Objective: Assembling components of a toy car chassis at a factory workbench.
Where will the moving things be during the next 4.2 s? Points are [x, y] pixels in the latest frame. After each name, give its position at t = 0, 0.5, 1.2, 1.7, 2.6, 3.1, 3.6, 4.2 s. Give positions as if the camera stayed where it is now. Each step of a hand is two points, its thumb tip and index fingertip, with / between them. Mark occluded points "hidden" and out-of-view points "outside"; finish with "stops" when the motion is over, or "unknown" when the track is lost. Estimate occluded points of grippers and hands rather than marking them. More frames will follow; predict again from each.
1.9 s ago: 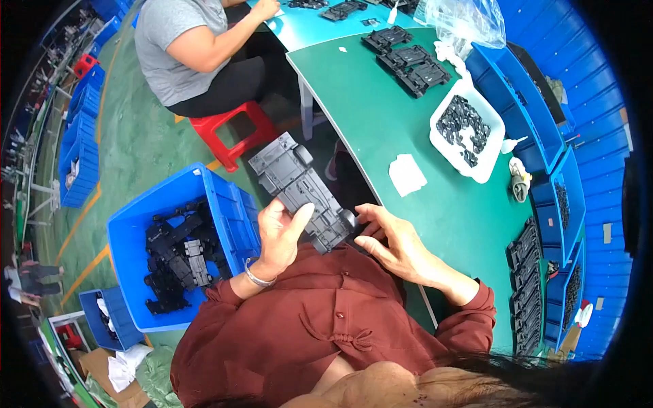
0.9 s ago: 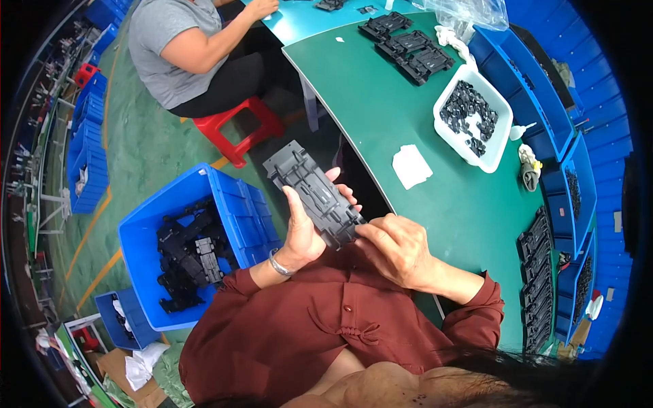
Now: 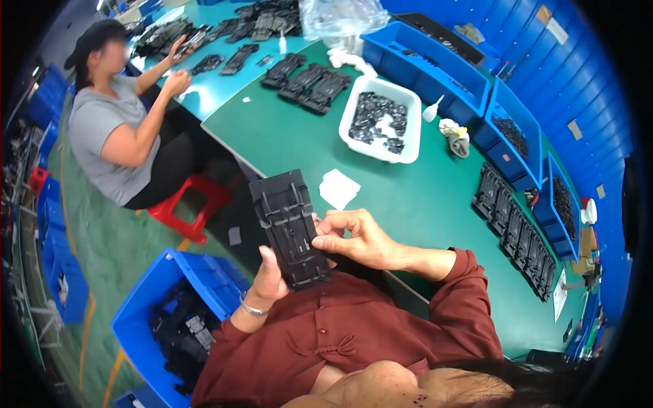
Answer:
black toy car chassis: [291, 230] [297, 219] [287, 206] [283, 206] [282, 211] [276, 214] [273, 215] [269, 217]
small black plastic part: hidden hidden hidden [396, 137] [360, 192] hidden hidden [346, 185]
left hand: [256, 246]/[314, 217] [269, 235]/[319, 228] [264, 222]/[306, 214] [262, 222]/[304, 212] [260, 230]/[303, 220] [257, 235]/[296, 221] unknown
right hand: [316, 241]/[316, 243] [408, 127]/[408, 126] [394, 149]/[401, 145] [402, 136]/[401, 138] [368, 192]/[368, 187] [360, 198]/[351, 186] [359, 200]/[349, 188] [358, 187]/[350, 182]

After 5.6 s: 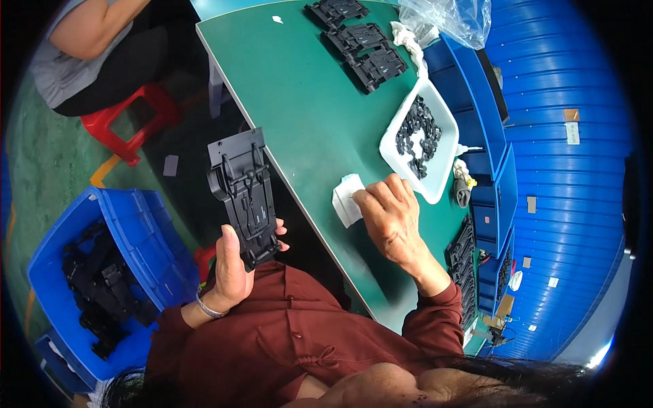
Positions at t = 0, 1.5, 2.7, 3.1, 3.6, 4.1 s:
black toy car chassis: hidden [249, 205] [249, 205] [251, 204] [284, 212] [289, 212]
small black plastic part: [351, 197] [369, 202] hidden [379, 199] [383, 218] [377, 223]
right hand: [366, 212]/[361, 196] [376, 208]/[377, 204] [361, 214]/[355, 201] [387, 204]/[387, 199] [387, 220]/[385, 224] [381, 223]/[384, 230]

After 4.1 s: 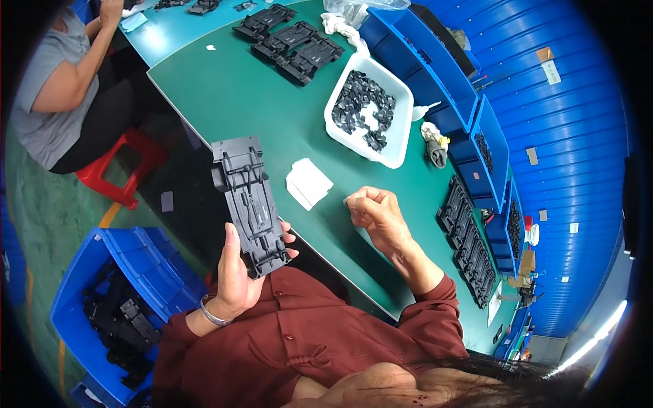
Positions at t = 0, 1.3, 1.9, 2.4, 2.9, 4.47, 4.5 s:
black toy car chassis: [252, 207] [239, 203] [257, 203] [263, 203] [269, 202] stops
small black plastic part: [346, 202] [315, 179] [304, 230] [302, 243] stops
left hand: [224, 222]/[273, 214] [216, 220]/[262, 207] [226, 218]/[277, 206] [232, 227]/[290, 217] [237, 227]/[298, 223] [242, 232]/[298, 227] [241, 232]/[297, 226]
right hand: [350, 201]/[355, 208] [329, 186]/[321, 179] [317, 229]/[315, 226] [315, 244]/[313, 242] [317, 244]/[315, 241] [315, 241]/[312, 239] [314, 241]/[310, 239]

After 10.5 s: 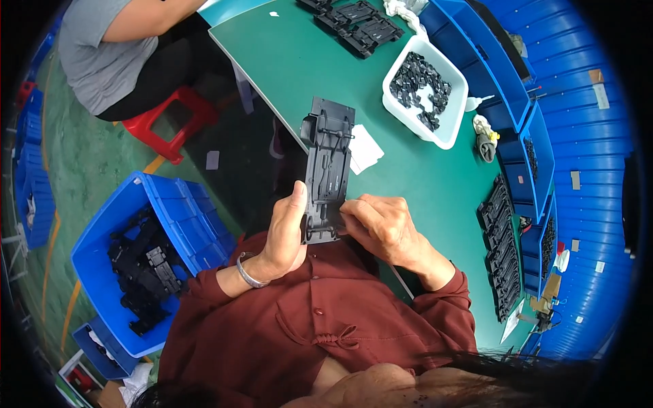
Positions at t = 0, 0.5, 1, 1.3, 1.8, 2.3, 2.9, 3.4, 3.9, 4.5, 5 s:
black toy car chassis: [326, 171] [306, 169] [300, 177] [300, 179] stops
small black plastic part: [339, 212] [335, 190] [338, 182] [330, 194] [332, 202] [335, 209] stops
left hand: [294, 182]/[336, 188] [276, 175]/[326, 176] [268, 175]/[323, 178] [270, 180]/[321, 175] [275, 184]/[324, 182] [275, 183]/[328, 187] [270, 186]/[324, 187] [273, 193]/[321, 187] stops
right hand: [349, 217]/[352, 212] [344, 203]/[339, 184] [348, 181]/[337, 177] [339, 192]/[333, 190] [338, 200]/[339, 203] [343, 207]/[343, 208] [342, 208]/[341, 206] [342, 208]/[345, 205] [342, 212]/[345, 203] stops

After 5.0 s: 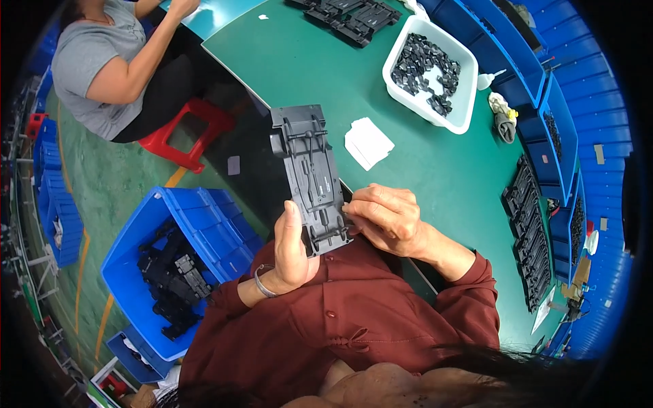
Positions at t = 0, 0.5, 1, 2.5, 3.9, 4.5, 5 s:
black toy car chassis: [311, 181] [306, 183] [295, 189] [299, 185] [304, 188] [296, 188] [287, 205]
small black plastic part: [342, 210] [338, 210] [332, 194] [335, 217] [335, 222] [333, 219] [321, 222]
left hand: [280, 199]/[326, 187] [277, 196]/[327, 189] [260, 196]/[316, 189] [281, 229]/[325, 207] [284, 229]/[326, 212] [269, 214]/[322, 203] [254, 215]/[308, 204]
right hand: [356, 214]/[351, 205] [351, 212]/[347, 205] [347, 196]/[333, 185] [342, 215]/[344, 212] [345, 221]/[345, 219] [342, 219]/[345, 215] [332, 223]/[325, 216]

